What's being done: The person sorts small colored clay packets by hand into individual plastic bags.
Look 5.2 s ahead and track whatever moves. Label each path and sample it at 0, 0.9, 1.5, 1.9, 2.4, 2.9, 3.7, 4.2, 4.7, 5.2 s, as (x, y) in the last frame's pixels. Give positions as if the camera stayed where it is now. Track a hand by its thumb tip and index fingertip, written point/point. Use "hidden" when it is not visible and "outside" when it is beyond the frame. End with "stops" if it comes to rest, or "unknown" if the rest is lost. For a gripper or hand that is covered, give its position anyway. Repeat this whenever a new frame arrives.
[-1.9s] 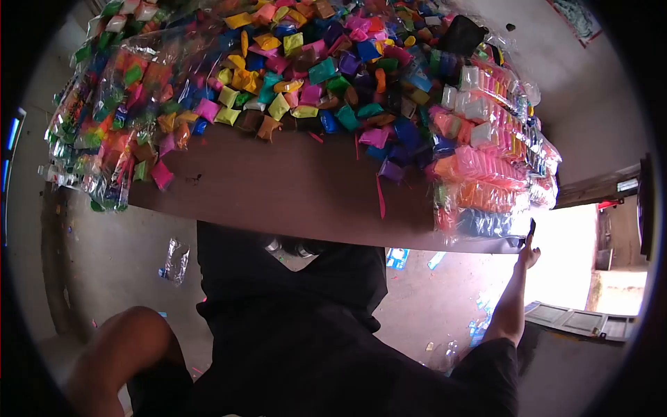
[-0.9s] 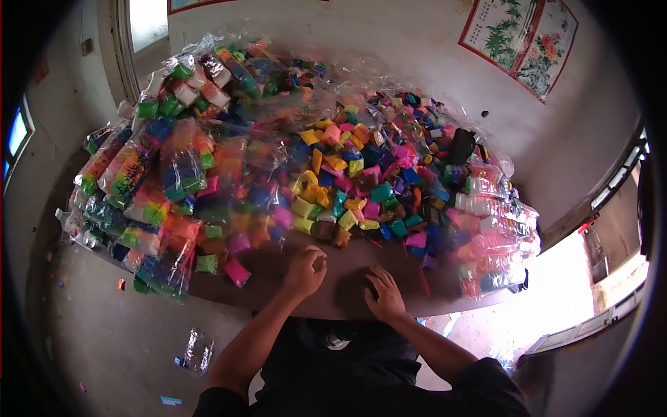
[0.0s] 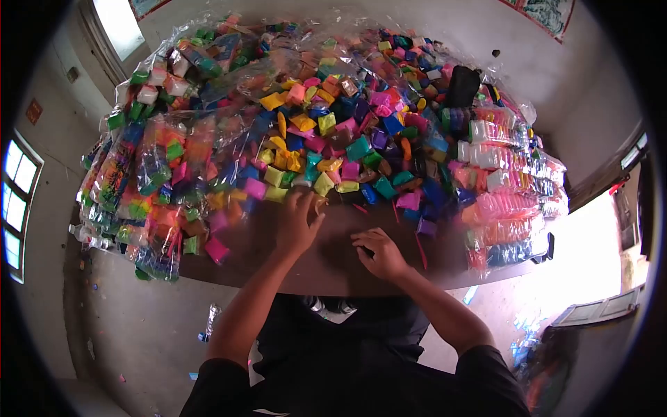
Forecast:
tan clay packet: (319, 205) (328, 277) (317, 292) (324, 289) (330, 283) (331, 296) (321, 297) (314, 276) (299, 257) (299, 257)
dark brown clay packet: (295, 199) (295, 199) (295, 199) (295, 199) (295, 199) (295, 199) (295, 199) (295, 199) (295, 199) (310, 205)
left hand: (320, 215)/(311, 195) (331, 283)/(327, 272) (319, 292)/(320, 284) (322, 285)/(325, 281) (325, 289)/(326, 261) (319, 284)/(329, 278) (309, 278)/(316, 278) (310, 283)/(312, 269) (280, 236)/(279, 224) (303, 207)/(300, 203)
right hand: (362, 255)/(357, 248) (348, 280)/(346, 259) (338, 291)/(332, 284) (340, 295)/(337, 290) (350, 289)/(345, 291) (347, 288)/(340, 277) (341, 284)/(339, 284) (343, 267)/(342, 265) (332, 261)/(331, 257) (349, 273)/(348, 270)

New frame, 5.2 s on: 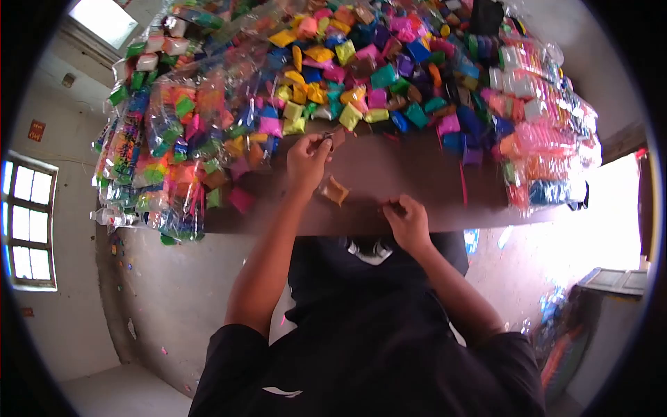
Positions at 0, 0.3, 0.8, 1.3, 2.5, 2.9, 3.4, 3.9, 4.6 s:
dark brown clay packet: (336, 138) (368, 169) (377, 204) (377, 251) (352, 182) (318, 174) (279, 165) (258, 180) (258, 180)
tan clay packet: (399, 102) (399, 102) (399, 102) (399, 102) (399, 102) (395, 106) (400, 147) (364, 199) (371, 217)
left hand: (328, 139)/(325, 136) (347, 170)/(350, 168) (364, 206)/(368, 203) (359, 232)/(373, 227) (329, 196)/(321, 171) (333, 193)/(324, 168) (299, 171)/(284, 155) (365, 207)/(373, 195) (359, 213)/(384, 211)
right hand: (385, 208)/(383, 205) (384, 188)/(384, 171) (391, 212)/(391, 199) (392, 240)/(388, 238) (394, 159)/(391, 150) (402, 104)/(399, 96) (424, 149)/(418, 149) (386, 224)/(385, 221) (456, 179)/(461, 175)

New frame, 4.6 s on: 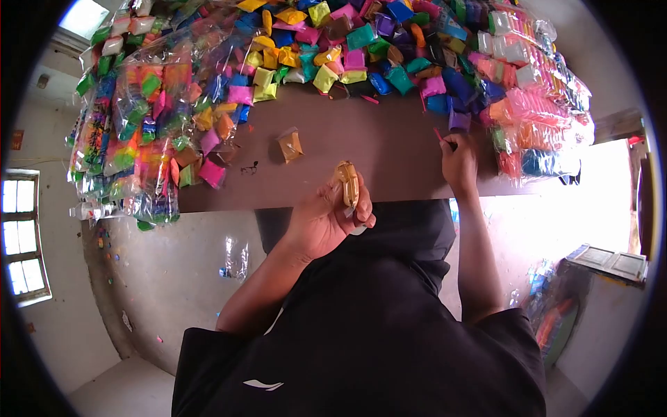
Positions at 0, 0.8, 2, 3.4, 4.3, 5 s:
tan clay packet: (348, 185) (337, 168) (335, 172) (348, 204) (352, 207) (346, 206)
pink plastic clay knife: (441, 139) (404, 170) (386, 155) (366, 180) (359, 204) (384, 164)
left hand: (333, 180)/(362, 178) (336, 175)/(339, 163) (334, 177)/(335, 168) (337, 189)/(352, 185) (346, 201)/(348, 189) (326, 186)/(360, 185)
right hand: (443, 144)/(448, 140) (401, 181)/(398, 172) (390, 176)/(385, 160) (374, 193)/(379, 196) (380, 199)/(384, 202) (388, 178)/(392, 183)

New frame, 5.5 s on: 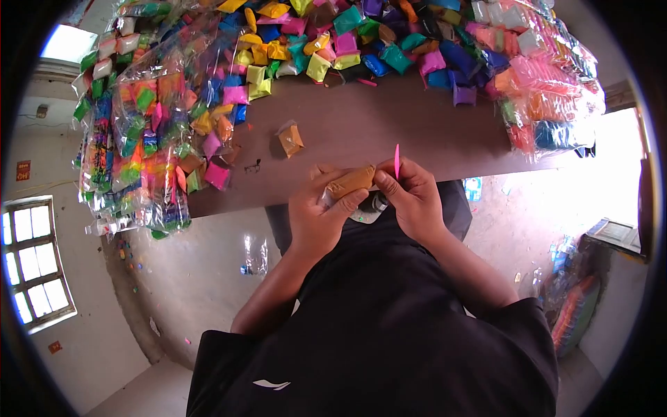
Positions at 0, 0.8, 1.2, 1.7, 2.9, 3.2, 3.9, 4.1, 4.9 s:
tan clay packet: (351, 182) (311, 169) (270, 194) (297, 190) (336, 219) (347, 218) (345, 221) (344, 220) (337, 210)
pink plastic clay knife: (397, 164) (395, 143) (305, 201) (359, 183) (373, 188) (360, 206) stops
left hand: (363, 193)/(355, 175) (321, 173)/(314, 164) (284, 197)/(275, 184) (301, 196)/(309, 184) (342, 210)/(345, 216) (346, 212)/(353, 218) (349, 215)/(351, 224) (350, 217)/(352, 224) (347, 211)/(350, 214)
right hand: (377, 177)/(373, 170) (402, 156)/(404, 157) (317, 201)/(315, 196) (365, 193)/(359, 189) (377, 197)/(378, 201) (378, 201)/(378, 200) (376, 204)/(379, 200) (376, 205)/(379, 201) (371, 210)/(377, 213)

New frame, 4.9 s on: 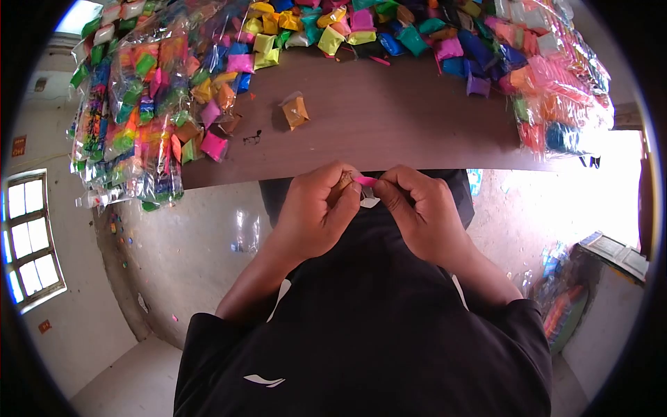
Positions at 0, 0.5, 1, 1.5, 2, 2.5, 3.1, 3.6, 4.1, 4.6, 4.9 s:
tan clay packet: (345, 186) (353, 189) (361, 192) (360, 192) (361, 191) (362, 190) hidden hidden (374, 190) (373, 197) (375, 198)
pink plastic clay knife: (366, 180) (362, 182) (371, 182) (374, 191) (367, 184) (378, 180) (372, 181) (373, 183) (400, 166) (385, 186) (380, 181)
left hand: (356, 187)/(359, 191) (357, 183)/(357, 191) (352, 183)/(361, 195) (357, 180)/(358, 190) (361, 185)/(366, 191) (358, 179)/(362, 188) (368, 185)/(361, 196) (367, 184)/(371, 184) (370, 187)/(374, 182) (367, 182)/(367, 185) (369, 183)/(363, 186)
right hand: (381, 189)/(387, 193) (377, 180)/(374, 198) (386, 185)/(384, 200) (390, 194)/(386, 211) (383, 182)/(379, 202) (391, 184)/(383, 199) (385, 185)/(380, 200) (389, 188)/(384, 202) (406, 178)/(403, 187) (402, 193)/(401, 193) (394, 190)/(395, 188)

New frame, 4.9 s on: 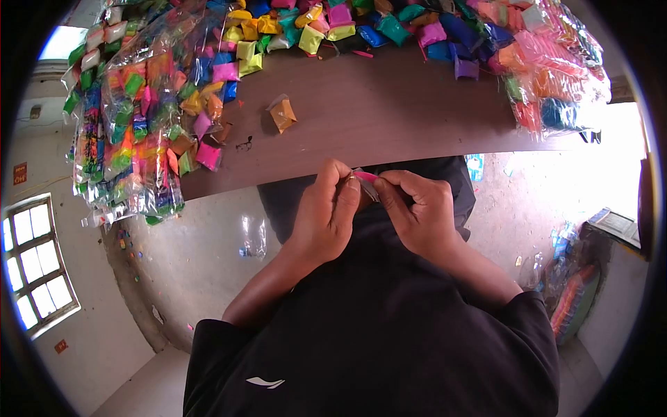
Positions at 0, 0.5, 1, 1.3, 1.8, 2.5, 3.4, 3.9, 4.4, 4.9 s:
tan clay packet: (363, 194) (359, 194) (361, 192) (361, 196) (365, 189) (355, 204) (358, 205) (354, 206) (359, 213) (362, 213)
pink plastic clay knife: (366, 176) (364, 179) (361, 176) (361, 181) (376, 166) (366, 181) (367, 182) (377, 183) (390, 176) (391, 175)
left hand: (354, 180)/(349, 184) (349, 177)/(346, 185) (352, 178)/(349, 183) (353, 179)/(351, 186) (358, 184)/(354, 188) (346, 181)/(350, 190) (351, 183)/(355, 194) (347, 182)/(357, 195) (356, 187)/(354, 197) (361, 193)/(356, 202)
right hand: (381, 185)/(382, 182) (386, 191)/(384, 181) (378, 194)/(380, 190) (379, 195)/(381, 190) (375, 188)/(383, 191) (383, 188)/(380, 184) (377, 186)/(374, 193) (381, 192)/(377, 189) (369, 198)/(372, 191) (372, 190)/(376, 193)

